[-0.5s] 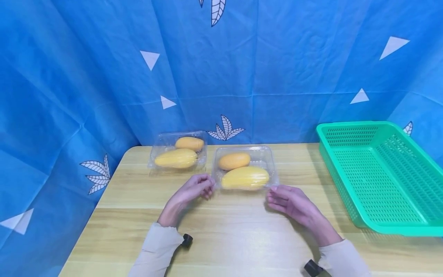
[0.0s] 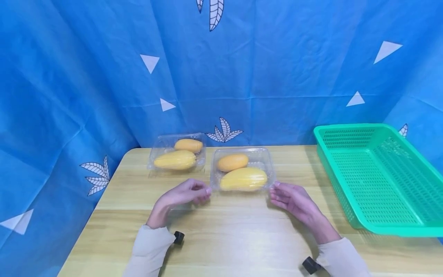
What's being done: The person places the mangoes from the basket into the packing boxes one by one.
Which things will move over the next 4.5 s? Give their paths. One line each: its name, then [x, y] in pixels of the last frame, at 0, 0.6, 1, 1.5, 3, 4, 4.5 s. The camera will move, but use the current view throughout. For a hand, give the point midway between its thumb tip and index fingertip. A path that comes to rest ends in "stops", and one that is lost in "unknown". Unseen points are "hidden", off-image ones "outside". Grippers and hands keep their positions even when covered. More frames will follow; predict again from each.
left hand: [207, 195] [248, 208] [261, 202] [267, 192] [269, 190] stops

